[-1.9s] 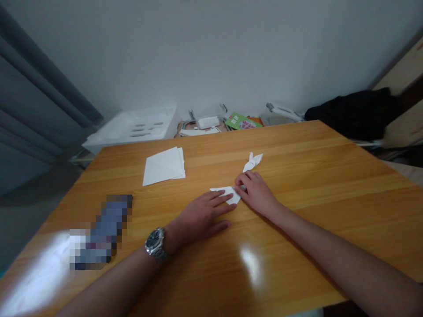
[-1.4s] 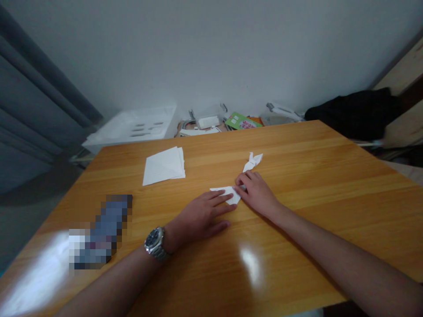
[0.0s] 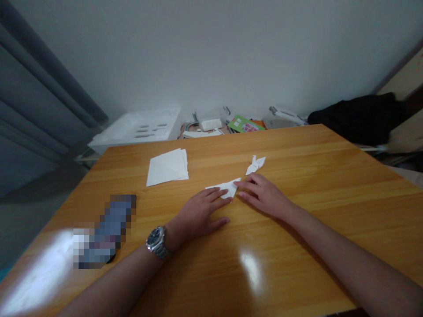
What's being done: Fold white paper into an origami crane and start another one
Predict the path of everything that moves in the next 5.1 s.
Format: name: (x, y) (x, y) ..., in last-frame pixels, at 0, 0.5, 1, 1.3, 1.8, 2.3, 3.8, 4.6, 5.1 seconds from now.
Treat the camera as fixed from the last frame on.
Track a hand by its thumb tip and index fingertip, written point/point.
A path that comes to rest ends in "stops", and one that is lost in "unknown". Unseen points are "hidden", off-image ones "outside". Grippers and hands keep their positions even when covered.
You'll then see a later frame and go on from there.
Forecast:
right hand: (241, 194)/(234, 185) (242, 206)/(230, 197) (243, 203)/(233, 192) (248, 192)/(239, 183) (252, 185)/(242, 176) (246, 196)/(235, 190) (248, 188)/(239, 180) (247, 189)/(239, 180) (245, 193)/(237, 182)

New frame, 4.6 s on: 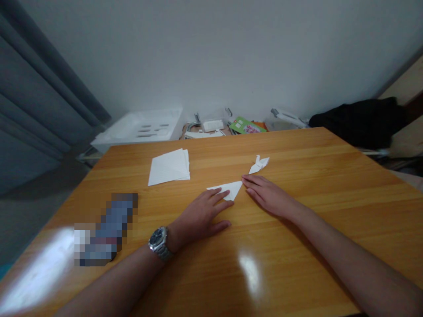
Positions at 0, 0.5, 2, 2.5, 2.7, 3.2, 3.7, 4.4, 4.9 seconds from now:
white paper folded flat: (227, 190) (226, 191) (225, 194) (227, 199) (228, 199) (228, 199) (227, 201) (227, 194) (229, 193)
left hand: (229, 224)/(234, 204) (230, 222)/(234, 200) (224, 209)/(224, 197) (224, 209)/(226, 195) (224, 209)/(227, 196) (224, 208)/(228, 197) (226, 209)/(228, 200) (221, 201)/(222, 200) (221, 200)/(222, 199)
right hand: (249, 190)/(240, 181) (247, 194)/(238, 183) (242, 202)/(232, 195) (242, 205)/(232, 196) (242, 205)/(232, 197) (242, 204)/(234, 201) (240, 202)/(233, 201) (241, 202)/(234, 191) (238, 207)/(231, 201)

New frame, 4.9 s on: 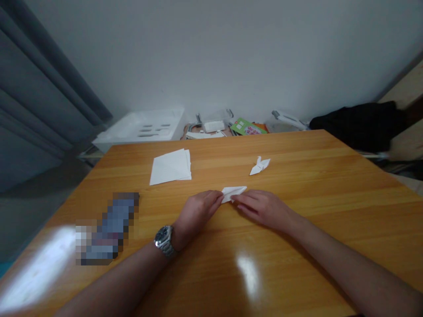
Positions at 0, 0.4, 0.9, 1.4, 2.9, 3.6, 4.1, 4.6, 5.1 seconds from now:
white paper folded flat: (230, 194) (232, 195) (231, 199) stops
left hand: (222, 200)/(223, 200) (226, 202)/(227, 197) (225, 205)/(229, 203) (228, 209)/(232, 200) (224, 212)/(232, 201) (226, 212)/(228, 208) stops
right hand: (239, 207)/(232, 201) (239, 206)/(231, 202) (239, 206)/(237, 207) (240, 206)/(238, 207) (247, 202)/(240, 202) (239, 208)/(236, 207) (237, 211)/(231, 208) stops

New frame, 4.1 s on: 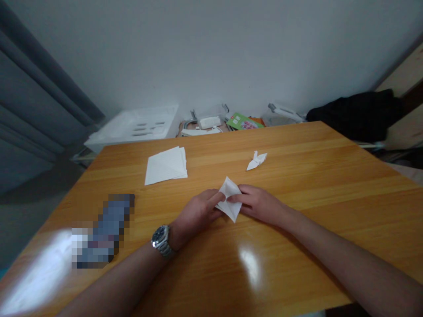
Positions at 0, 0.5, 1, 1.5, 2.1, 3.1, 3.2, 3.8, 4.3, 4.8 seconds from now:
white paper folded flat: (229, 200) (229, 199) (228, 198) (224, 192) (224, 196) (224, 191) (225, 191) (226, 206) (226, 206) (227, 210)
left hand: (225, 209)/(226, 205) (226, 211)/(226, 207) (224, 210)/(224, 206) (225, 206)/(221, 201) (224, 194)/(217, 179) (219, 190)/(209, 188) (220, 192)/(212, 186) (227, 196)/(224, 193) (226, 196)/(223, 197) (227, 197)/(224, 200)
right hand: (234, 208)/(228, 205) (233, 209)/(229, 206) (233, 207)/(227, 203) (233, 200)/(232, 197) (233, 202)/(232, 194) (233, 197)/(233, 192) (234, 194)/(234, 189) (233, 198)/(231, 196) stops

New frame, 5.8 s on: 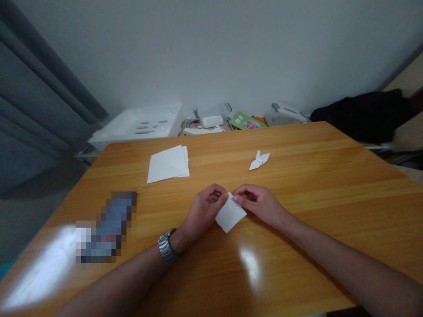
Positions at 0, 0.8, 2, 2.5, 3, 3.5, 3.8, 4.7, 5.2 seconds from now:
white paper folded flat: (229, 213) (229, 208) (236, 204) (242, 208) (238, 202) (237, 202) (237, 204) (234, 196) (236, 195)
left hand: (230, 195)/(226, 199) (226, 191)/(223, 197) (229, 195)/(229, 201) (233, 201)/(231, 203) (228, 196)/(227, 202) (226, 200)/(227, 192) (231, 211)/(235, 193) (232, 211)/(231, 196) (231, 213)/(233, 197)
right hand: (234, 198)/(234, 200) (236, 197)/(234, 200) (239, 193)/(238, 197) (240, 191)/(239, 196) (242, 188)/(241, 192) (240, 191)/(237, 193) (239, 192)/(237, 194) (235, 201)/(228, 187) (243, 190)/(236, 179)

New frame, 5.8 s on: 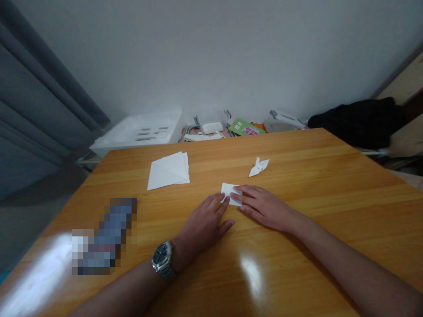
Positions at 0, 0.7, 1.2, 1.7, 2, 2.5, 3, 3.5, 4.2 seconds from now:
white paper folded flat: (231, 195) (231, 194) (232, 194) (231, 195) (230, 198) (229, 202) (226, 203) (229, 204) (236, 207)
left hand: (232, 223)/(230, 200) (233, 223)/(233, 204) (235, 228)/(235, 206) (230, 219)/(229, 200) (228, 217)/(227, 202) (229, 218)/(230, 203) (228, 216)/(228, 205) (227, 214)/(230, 205) (234, 227)/(238, 214)
right hand: (242, 208)/(231, 197) (252, 218)/(237, 206) (251, 219)/(237, 205) (248, 225)/(236, 206) (245, 222)/(232, 206) (244, 212)/(234, 201) (244, 217)/(232, 208) (241, 206)/(234, 203) (241, 201)/(241, 200)

